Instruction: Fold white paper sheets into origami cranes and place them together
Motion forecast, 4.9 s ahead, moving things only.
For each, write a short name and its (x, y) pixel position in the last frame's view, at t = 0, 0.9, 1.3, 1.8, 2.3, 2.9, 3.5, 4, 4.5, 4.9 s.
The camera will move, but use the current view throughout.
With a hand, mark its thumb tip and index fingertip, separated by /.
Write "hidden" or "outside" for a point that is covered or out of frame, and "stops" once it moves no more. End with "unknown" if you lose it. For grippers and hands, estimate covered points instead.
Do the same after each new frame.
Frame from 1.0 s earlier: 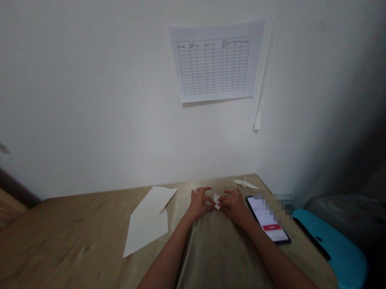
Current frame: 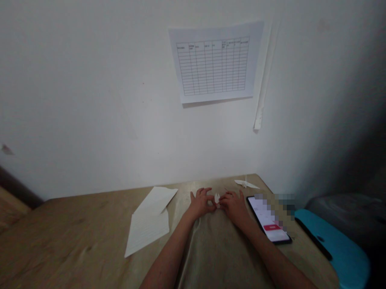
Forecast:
left hand: (215, 210)/(215, 206) (214, 209)/(217, 205) (215, 208)/(216, 205) (214, 206)/(214, 205) (215, 206)/(215, 204) (215, 207)/(212, 189) (215, 206)/(214, 191) (214, 205)/(214, 192) (215, 204)/(216, 202) (216, 204)/(216, 199)
right hand: (223, 204)/(218, 205) (222, 205)/(217, 205) (223, 203)/(218, 205) (223, 203)/(219, 204) (221, 203)/(220, 203) (221, 207)/(219, 201) (226, 199)/(225, 198) (225, 201)/(224, 202) (229, 204)/(222, 200) (225, 205)/(219, 201)

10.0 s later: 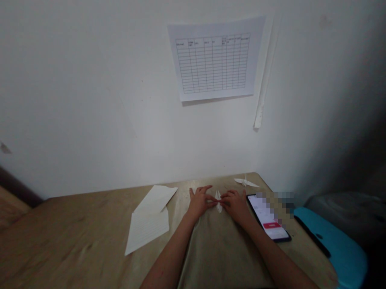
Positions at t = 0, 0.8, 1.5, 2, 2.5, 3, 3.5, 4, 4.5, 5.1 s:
white origami crane: (219, 201) (219, 202) (219, 201) (220, 200) (222, 199) (221, 195) (221, 194) (222, 193) (222, 195) (222, 197)
left hand: (217, 205)/(217, 202) (216, 205)/(216, 203) (216, 204)/(215, 197) (216, 200)/(217, 194) (217, 198)/(217, 198) (219, 198)/(220, 194) (219, 198)/(220, 193) (221, 198)/(221, 194) stops
right hand: (222, 202)/(219, 202) (223, 202)/(221, 203) (222, 204)/(220, 197) (224, 201)/(221, 193) (225, 199)/(224, 190) (225, 196)/(222, 194) (223, 195)/(222, 194) (224, 193)/(223, 192) (223, 195)/(222, 195) (224, 196)/(224, 196)

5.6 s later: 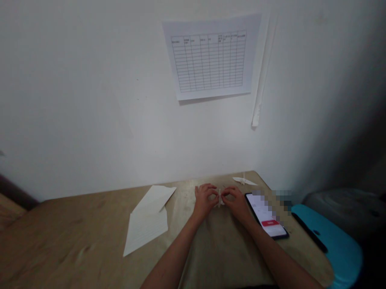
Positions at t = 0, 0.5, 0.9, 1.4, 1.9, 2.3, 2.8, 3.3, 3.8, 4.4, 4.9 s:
white origami crane: (220, 197) (219, 199) (219, 201) (218, 205) (217, 205) (218, 205) (219, 203) stops

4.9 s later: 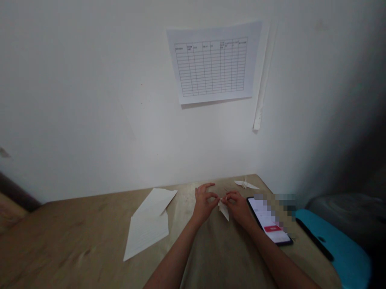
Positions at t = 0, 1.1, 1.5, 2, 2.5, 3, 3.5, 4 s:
white origami crane: (223, 207) (225, 208) (224, 208) (220, 199) (220, 196) (218, 202) stops
left hand: (218, 200)/(219, 199) (221, 201)/(220, 200) (219, 201)/(220, 199) (213, 195)/(214, 194) (212, 194)/(213, 194) (212, 198)/(212, 198) (213, 201)/(212, 200) (212, 203)/(211, 202)

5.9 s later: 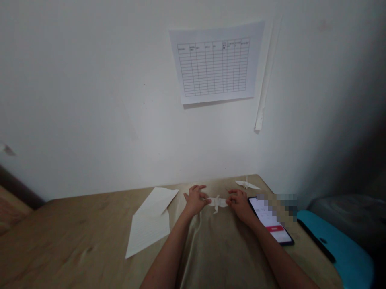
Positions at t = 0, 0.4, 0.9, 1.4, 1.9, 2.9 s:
white origami crane: (217, 202) (218, 200) (219, 194) (236, 187) stops
right hand: (227, 200)/(227, 204) (229, 198)/(227, 198) (235, 195)/(231, 195) (244, 194)/(241, 194) (246, 194)/(243, 196) (239, 195)/(240, 196)

